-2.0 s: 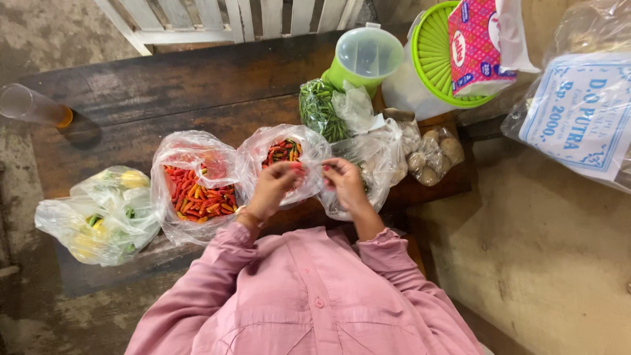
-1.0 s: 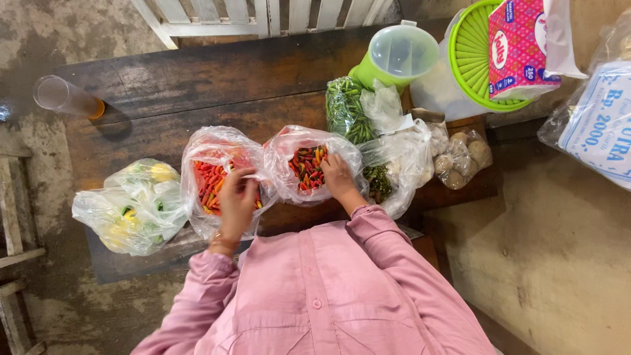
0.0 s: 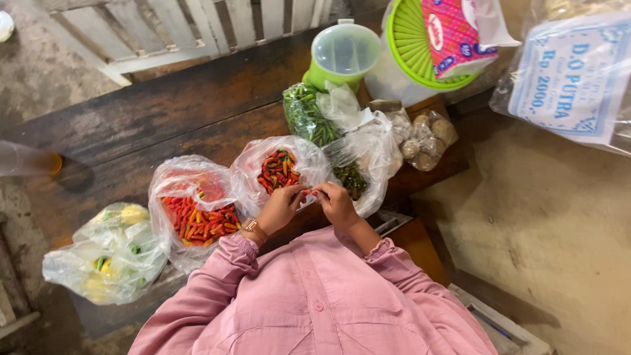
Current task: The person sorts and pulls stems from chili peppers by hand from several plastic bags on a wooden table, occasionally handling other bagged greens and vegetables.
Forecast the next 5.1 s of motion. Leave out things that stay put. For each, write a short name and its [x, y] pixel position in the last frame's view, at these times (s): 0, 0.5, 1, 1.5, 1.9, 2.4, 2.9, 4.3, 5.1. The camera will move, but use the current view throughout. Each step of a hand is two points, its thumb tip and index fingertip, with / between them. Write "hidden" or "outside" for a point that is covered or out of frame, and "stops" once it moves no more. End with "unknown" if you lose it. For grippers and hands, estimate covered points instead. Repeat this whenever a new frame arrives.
red chili pepper: [306, 192] [256, 172] hidden hidden hidden hidden hidden hidden hidden
red chili pepper: hidden hidden hidden [289, 189] [306, 196] [289, 215] [192, 215] hidden hidden
left hand: [305, 194]/[308, 190] [262, 176]/[260, 169] [189, 220]/[183, 214] [282, 198]/[279, 183] [303, 201]/[305, 194] [290, 218]/[289, 214] [193, 217]/[192, 212] [263, 194]/[262, 177] [267, 176]/[271, 168]
right hand: [317, 192]/[314, 190] [350, 187]/[351, 178] [284, 193]/[281, 189] [298, 187]/[298, 180] [316, 193]/[317, 186] [298, 213]/[297, 213] [334, 171]/[333, 167] [290, 174]/[284, 166] [280, 178]/[278, 177]

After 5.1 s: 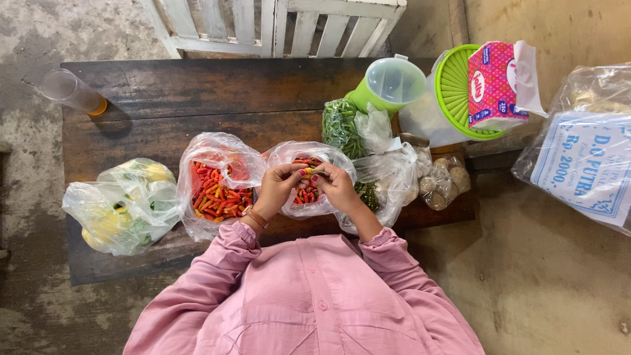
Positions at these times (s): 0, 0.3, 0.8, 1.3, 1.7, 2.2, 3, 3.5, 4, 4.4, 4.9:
yellow-orange chili pepper: [307, 172] [307, 170] [312, 175] [304, 173] [305, 176] [303, 179] [207, 188] hidden hidden hidden hidden
left hand: [301, 172]/[306, 165] [302, 171]/[306, 165] [306, 174]/[312, 168] [310, 175]/[309, 170] [313, 179]/[313, 172] [313, 178]/[311, 175] [203, 190]/[204, 181] [189, 196]/[189, 185] [277, 189]/[278, 174] [316, 184]/[322, 173] [317, 184]/[320, 179]
right hand: [313, 176]/[311, 175] [315, 177]/[312, 175] [323, 174]/[320, 174] [320, 173]/[318, 171] [327, 173]/[324, 178] [321, 175]/[322, 176] [368, 191]/[371, 185] [300, 191]/[305, 187] [310, 186]/[313, 184] [324, 186]/[324, 178] [328, 181]/[326, 181]

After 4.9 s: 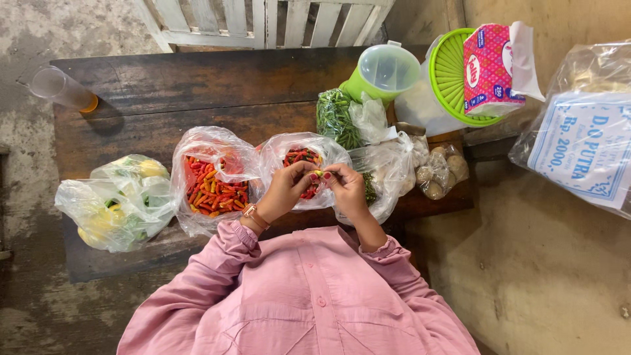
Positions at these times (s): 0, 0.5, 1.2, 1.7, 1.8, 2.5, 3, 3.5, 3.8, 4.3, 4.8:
small yellow chili pepper: [317, 174] [318, 170] [194, 175] hidden hidden hidden hidden hidden hidden hidden hidden
orange chili pepper: hidden hidden hidden hidden hidden hidden [294, 183] [310, 178] [310, 174] [310, 177] [200, 183]
left hand: [314, 176]/[317, 171] [315, 173]/[318, 168] [197, 178]/[194, 170] [196, 189]/[191, 179] [195, 190]/[190, 180] [207, 187]/[201, 175] [292, 190]/[291, 174] [307, 182]/[307, 175] [304, 176]/[306, 170] [300, 176]/[305, 169] [201, 184]/[197, 179]
right hand: [325, 173]/[323, 173] [326, 174]/[323, 175] [364, 180]/[366, 175] [303, 189]/[294, 182] [300, 190]/[293, 185] [304, 196]/[301, 189] [303, 180]/[296, 179] [317, 174]/[315, 175] [321, 165]/[318, 168] [321, 166]/[319, 171] [359, 180]/[357, 173]

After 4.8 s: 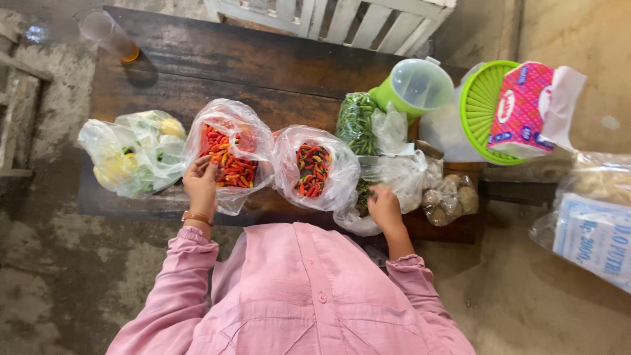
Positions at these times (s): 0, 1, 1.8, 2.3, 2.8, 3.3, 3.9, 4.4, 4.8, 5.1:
clear plastic bag of chilies with stems: [314, 169] [314, 169] [314, 169] [313, 163] [302, 147] [299, 163] stops
orange chili pepper: hidden hidden hidden hidden hidden hidden hidden [306, 164] [327, 184] [322, 183]
left hand: [215, 162]/[212, 156] [227, 178]/[224, 169] [268, 190]/[268, 184] [289, 191]/[289, 172] [265, 173]/[268, 155] [264, 189]/[259, 159] [270, 194]/[257, 165] [289, 188]/[288, 169] [321, 189]/[326, 178] [317, 189]/[323, 185]
right hand: [370, 195]/[370, 187] [300, 155]/[301, 152] [361, 204]/[359, 198] [304, 199]/[303, 192] [321, 176]/[311, 171] [316, 169]/[318, 160] [302, 146]/[305, 139] [309, 161]/[309, 162] [336, 176]/[333, 180] [334, 176]/[329, 179]

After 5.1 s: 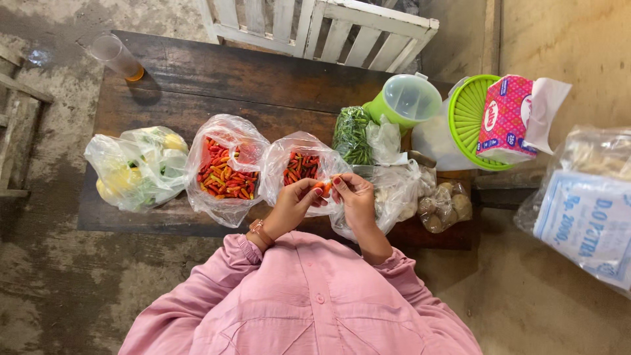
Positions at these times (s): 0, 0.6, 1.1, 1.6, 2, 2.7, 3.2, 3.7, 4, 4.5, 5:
orange chili pepper: [324, 186] [318, 195] [218, 174] hidden hidden hidden hidden hidden hidden hidden hidden
red-orange chili pepper: hidden hidden hidden hidden hidden [320, 192] [315, 185] [320, 193] [313, 194] [350, 203] [248, 157]
left hand: [320, 192]/[325, 188] [316, 198]/[321, 199] [225, 179]/[225, 175] [211, 192]/[205, 182] [233, 186]/[230, 172] [315, 189]/[321, 189] [307, 177]/[312, 175] [312, 184]/[317, 181] [308, 190]/[313, 187] [346, 195]/[351, 192] [250, 162]/[250, 158]
right hand: [336, 180]/[331, 183] [331, 186]/[329, 186] [368, 206]/[372, 203] [292, 178]/[295, 183] [303, 178]/[305, 181] [328, 199]/[325, 196] [330, 185]/[325, 188] [336, 190]/[333, 194] [344, 199]/[339, 198] [361, 203]/[357, 202] [374, 206]/[378, 205]

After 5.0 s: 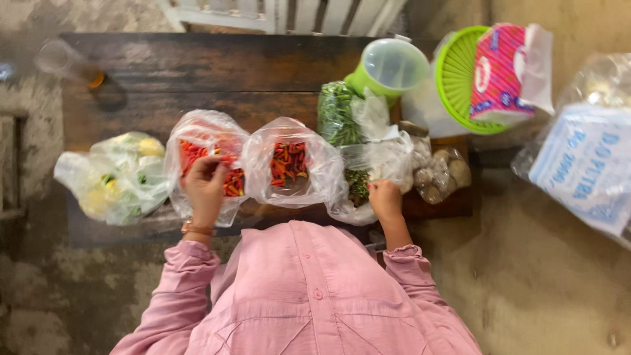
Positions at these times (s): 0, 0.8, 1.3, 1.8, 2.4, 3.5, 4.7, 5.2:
red chili pepper: hidden hidden [280, 167] [305, 184] [273, 184] hidden hidden hidden
left hand: [227, 164]/[225, 160] [185, 197]/[184, 190] [242, 182]/[243, 172] [303, 189]/[304, 184] [268, 190]/[270, 182] [220, 190]/[215, 179] [219, 165]/[220, 158] [225, 163]/[211, 145]
right hand: [369, 186]/[373, 184] [269, 164]/[274, 157] [281, 170]/[280, 164] [307, 179]/[308, 180] [348, 181]/[346, 179] [283, 156]/[279, 152] [366, 176]/[366, 164] [284, 154]/[272, 129]

